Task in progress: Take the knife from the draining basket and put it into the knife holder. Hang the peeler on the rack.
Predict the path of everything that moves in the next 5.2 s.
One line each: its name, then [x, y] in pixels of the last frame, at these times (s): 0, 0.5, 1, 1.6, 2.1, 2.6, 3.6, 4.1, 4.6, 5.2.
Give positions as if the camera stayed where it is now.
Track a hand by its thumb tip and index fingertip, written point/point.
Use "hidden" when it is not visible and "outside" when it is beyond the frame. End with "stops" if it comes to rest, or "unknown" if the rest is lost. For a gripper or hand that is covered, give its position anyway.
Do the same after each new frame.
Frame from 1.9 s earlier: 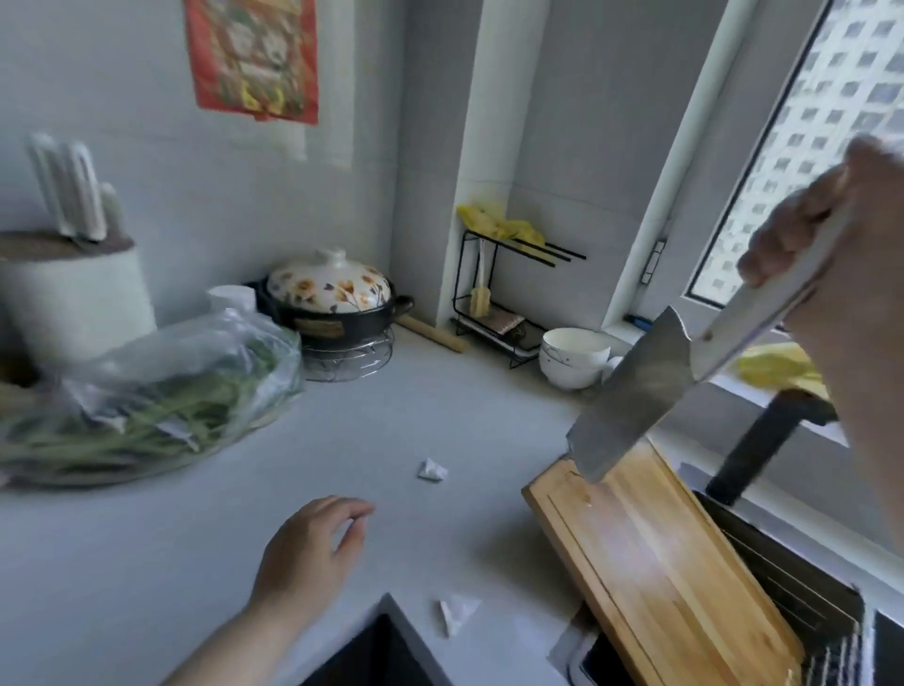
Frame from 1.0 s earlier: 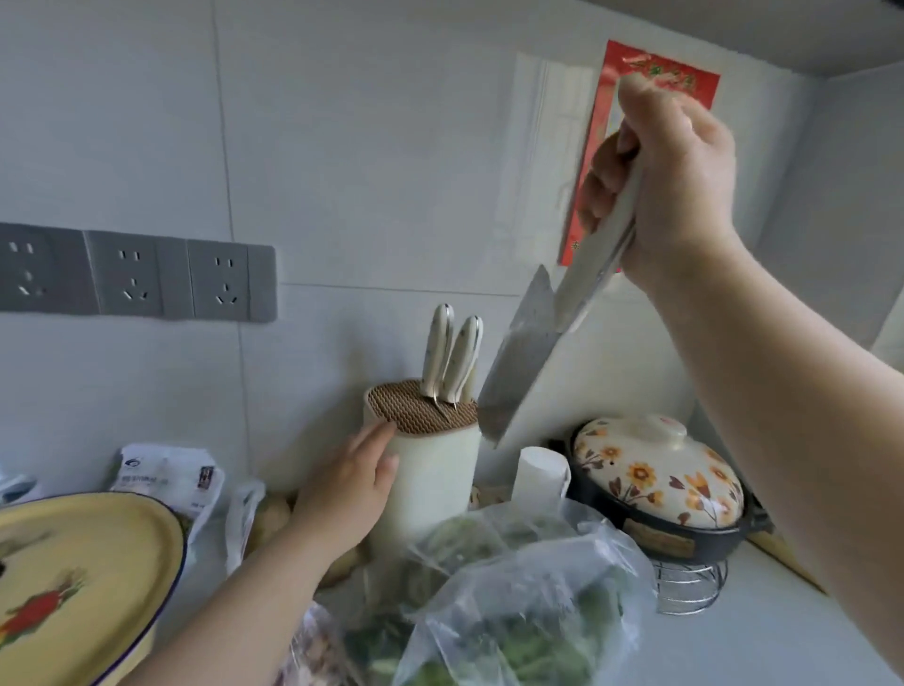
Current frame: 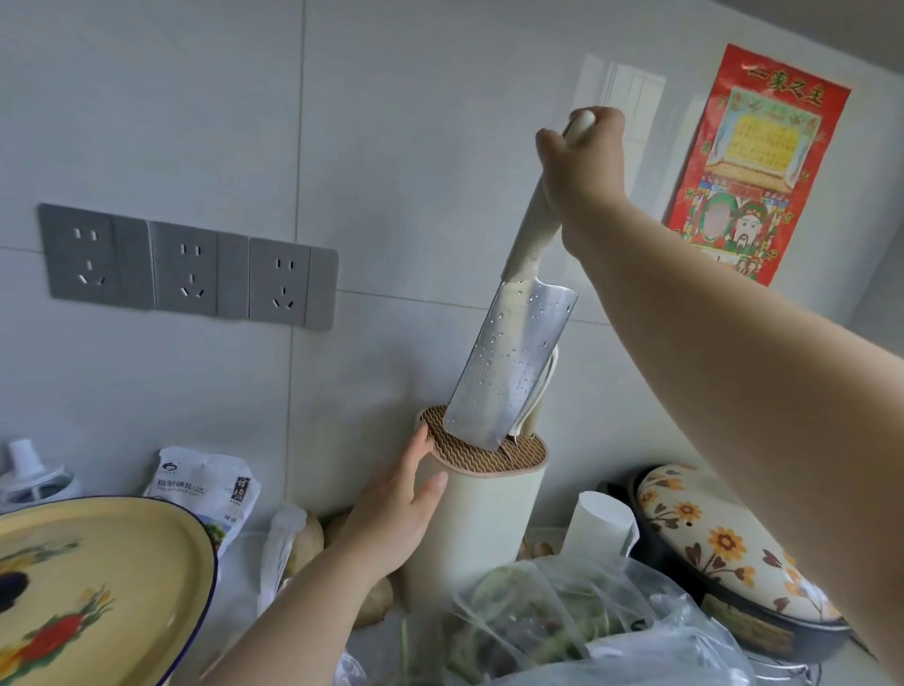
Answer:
cleaver with white handle: [525, 290] [540, 295] [551, 288] [513, 327] [473, 377] [461, 403] hidden hidden hidden hidden
left hand: [441, 465]/[427, 414] [446, 477]/[432, 417] [445, 479]/[437, 424] [448, 476]/[442, 430] [448, 493]/[445, 429] [450, 500]/[449, 430] unknown
right hand: [553, 135]/[563, 119] [543, 155]/[585, 134] [585, 138]/[611, 133] [537, 185]/[565, 189] [466, 283]/[481, 279] [453, 341]/[473, 315] outside unknown

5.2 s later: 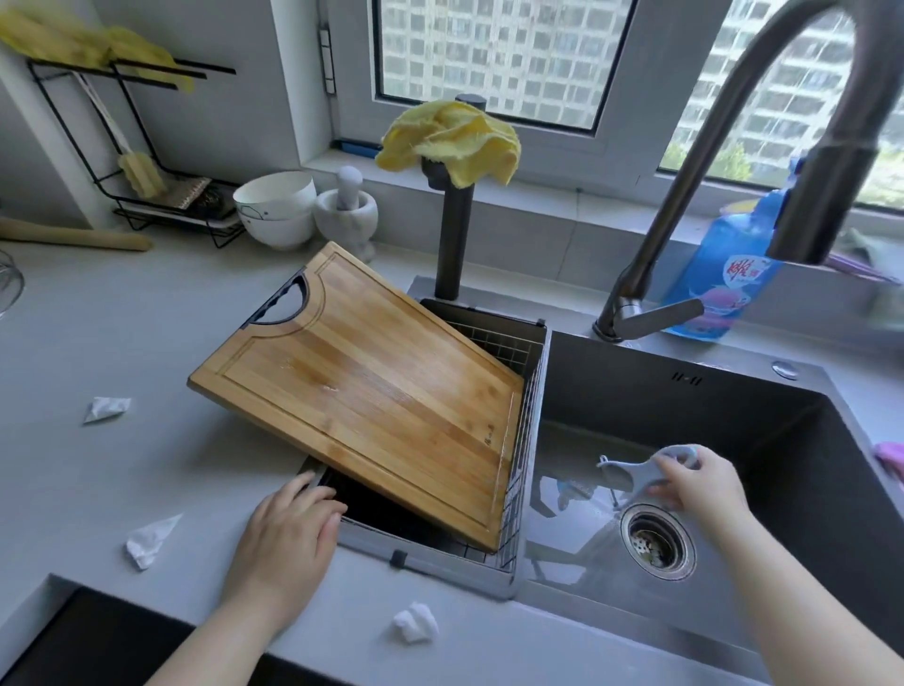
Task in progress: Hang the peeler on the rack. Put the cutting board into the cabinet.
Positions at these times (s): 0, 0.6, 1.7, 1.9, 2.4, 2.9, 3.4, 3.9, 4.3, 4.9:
light blue peeler: [644, 472] [542, 319] [175, 114] [159, 113] [121, 102] [122, 109] stops
bamboo cutting board: [374, 389] [374, 389] [374, 389] [374, 389] [374, 389] [374, 389] [387, 394] [371, 395] [354, 363] [322, 377]
left hand: [332, 513]/[341, 527] [214, 407]/[233, 407] [75, 324]/[88, 332] [77, 322]/[87, 328] [78, 321]/[90, 328] [59, 323]/[81, 312] [306, 302]/[308, 325] [281, 280]/[288, 294] [233, 222]/[243, 230] [161, 260]/[164, 283]
right hand: [668, 463]/[657, 465] [553, 308]/[550, 297] [161, 95]/[171, 108] [140, 98]/[151, 104] [96, 100]/[143, 94] [256, 273]/[269, 261] [384, 442]/[407, 411] [453, 434]/[480, 434] [456, 411]/[462, 435] [486, 407]/[483, 423]

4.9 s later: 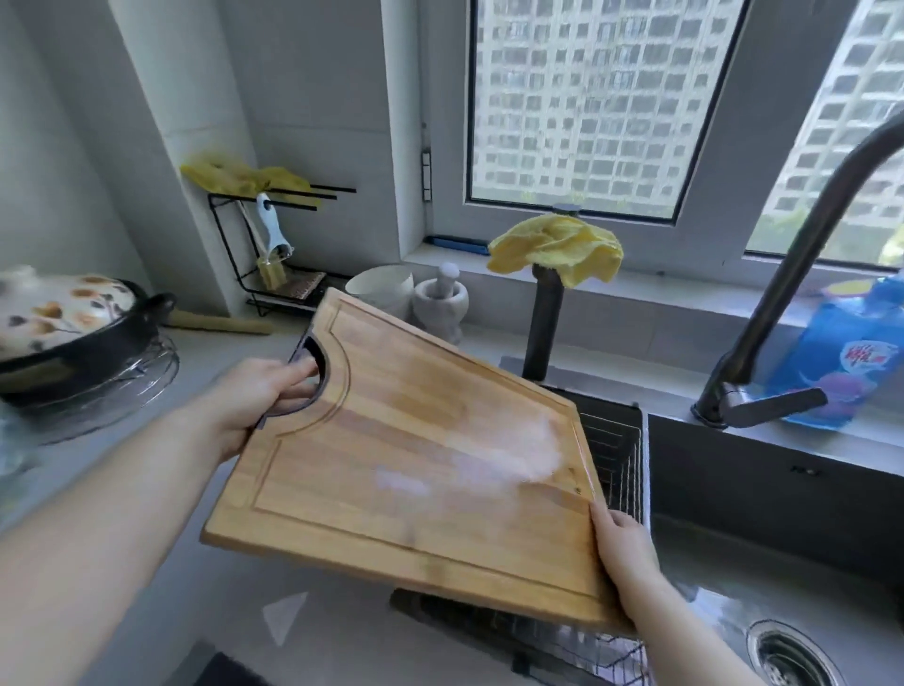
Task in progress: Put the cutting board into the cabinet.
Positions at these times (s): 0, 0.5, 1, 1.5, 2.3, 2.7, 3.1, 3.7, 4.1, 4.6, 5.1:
bamboo cutting board: [431, 460] [337, 528] outside outside outside outside outside outside stops
left hand: [324, 361]/[327, 382] [98, 546]/[113, 529] outside unknown
right hand: [593, 497]/[586, 513] [516, 473]/[523, 469] [139, 653]/[193, 607] outside/[126, 681] outside/[66, 646] outside/[34, 634] outside/[47, 637] outside outside outside outside

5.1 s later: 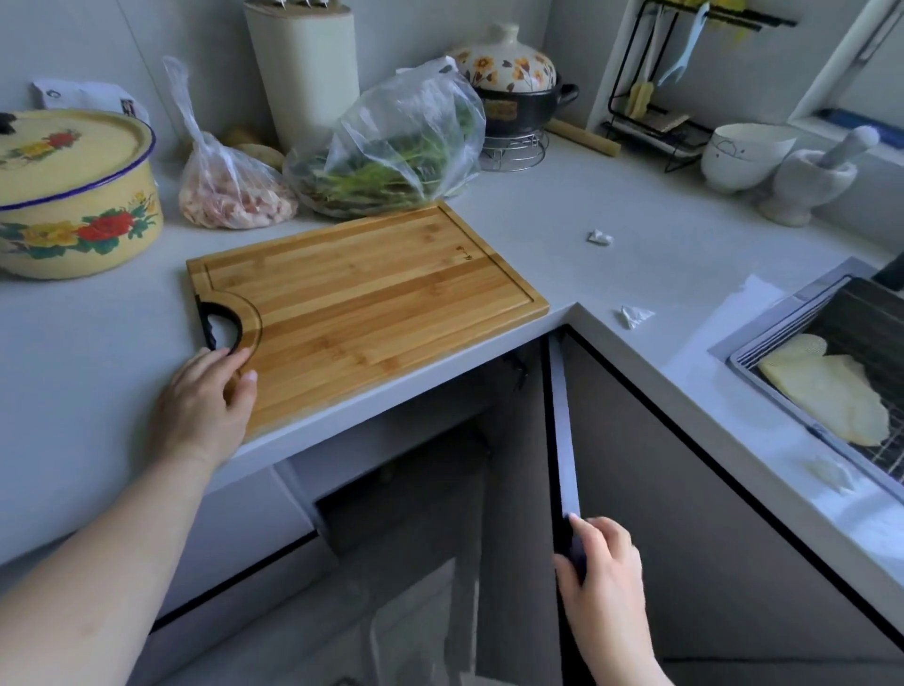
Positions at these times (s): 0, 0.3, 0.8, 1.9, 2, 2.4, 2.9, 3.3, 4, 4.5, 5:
bamboo cutting board: [360, 308] [360, 308] [360, 308] [348, 324] [346, 326] [372, 367] [486, 475] [572, 596] [464, 569] [425, 522] [424, 506]
grey cabinet door: [537, 516] [578, 520] [605, 514] [602, 494] stops
left hand: [251, 373]/[240, 353] [248, 376]/[241, 352] [251, 376]/[245, 353] [294, 275]/[274, 230] [291, 285]/[269, 238] [304, 346]/[268, 285] [379, 470]/[330, 388] [425, 509]/[417, 488] [363, 610]/[366, 617] [348, 563]/[332, 566] [348, 556]/[348, 558]
right hand: [562, 555]/[562, 521] [651, 614]/[647, 556] [695, 553]/[705, 479] [413, 338]/[438, 363] [420, 347]/[433, 364] [470, 384]/[470, 383] [608, 509]/[591, 496] [734, 625]/[709, 609] [553, 564]/[542, 552] [460, 485]/[472, 486] [469, 468]/[473, 466]

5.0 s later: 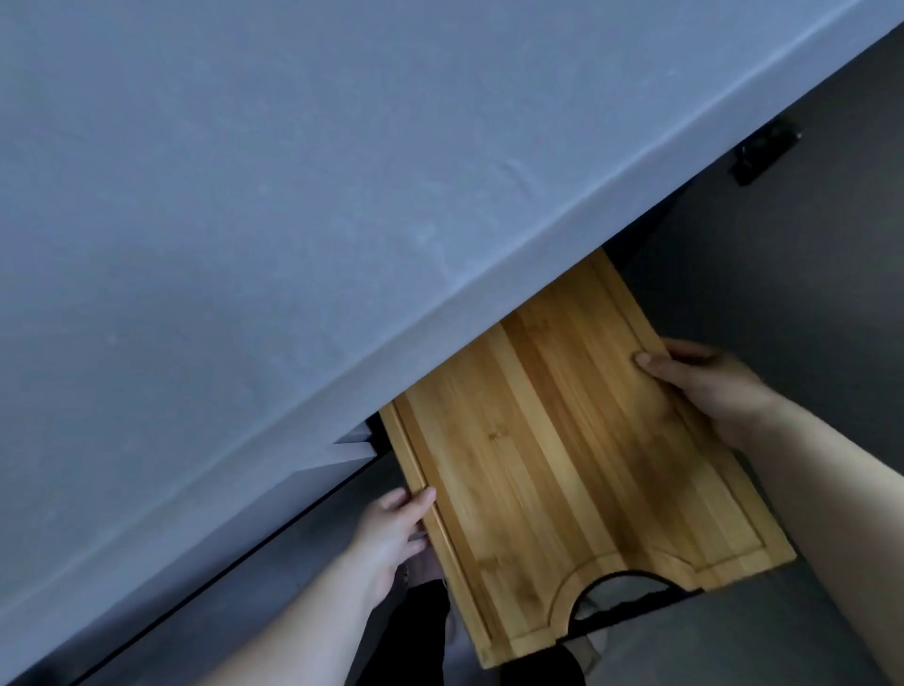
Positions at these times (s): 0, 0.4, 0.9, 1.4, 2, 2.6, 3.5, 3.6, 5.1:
bamboo cutting board: [558, 431] [524, 427] [516, 432] [509, 417] [485, 371] [452, 329] hidden hidden hidden
grey cabinet door: [784, 255] [784, 255] [784, 255] [784, 255] [784, 255] [784, 255] [784, 255] [784, 255] [556, 350]
left hand: [437, 495]/[436, 487] [455, 515]/[459, 514] [448, 515]/[451, 515] [438, 498]/[447, 506] [424, 505]/[432, 489] [406, 423]/[396, 398] unknown
right hand: [631, 352]/[627, 340] [580, 308]/[590, 295] [624, 312]/[657, 292] [636, 483]/[607, 488] [558, 366]/[550, 373] [471, 312]/[489, 307] outside unknown

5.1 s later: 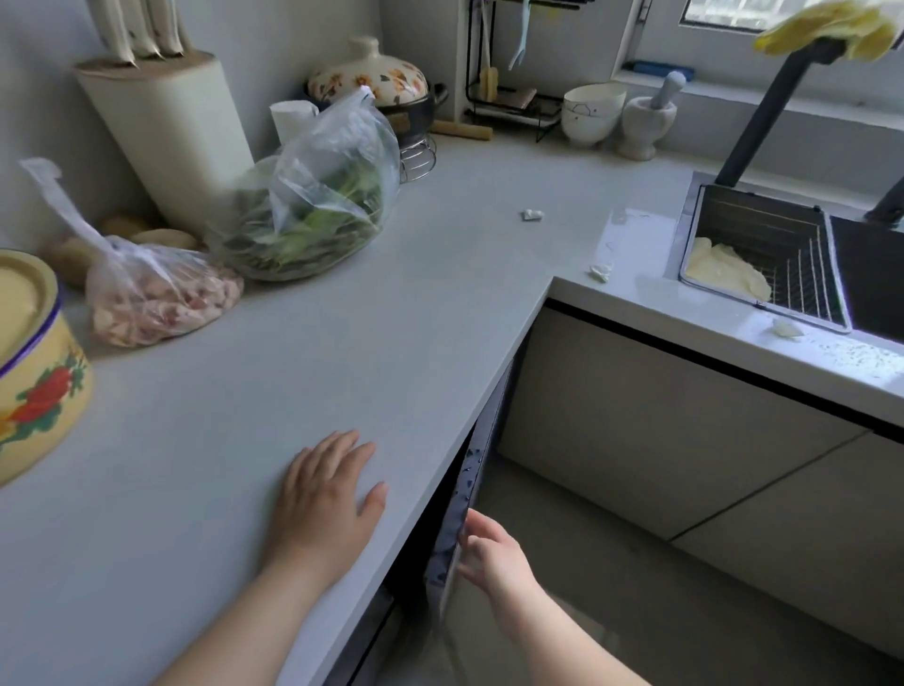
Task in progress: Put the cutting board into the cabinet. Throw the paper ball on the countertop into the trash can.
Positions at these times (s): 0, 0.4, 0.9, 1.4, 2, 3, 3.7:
grey cabinet door: [473, 474] [456, 491] [460, 471] [460, 471] hidden hidden hidden
small crumpled white paper ball: [531, 215] [531, 215] [531, 215] [531, 215] [526, 214] [528, 239] [565, 236]
triangular crumpled white paper ball: [600, 272] [600, 272] [600, 272] [600, 272] [600, 272] hidden [590, 212]
left hand: [376, 488]/[365, 476] [374, 482]/[363, 459] [390, 428]/[386, 409] [459, 248]/[479, 242] [472, 169]/[464, 196] [507, 210]/[533, 202] [563, 217]/[581, 200]
right hand: [471, 554]/[453, 517] [439, 545]/[424, 507] [540, 457]/[527, 446] [605, 266]/[601, 261] [528, 209]/[520, 216] [589, 253]/[580, 238] [586, 210]/[579, 215]

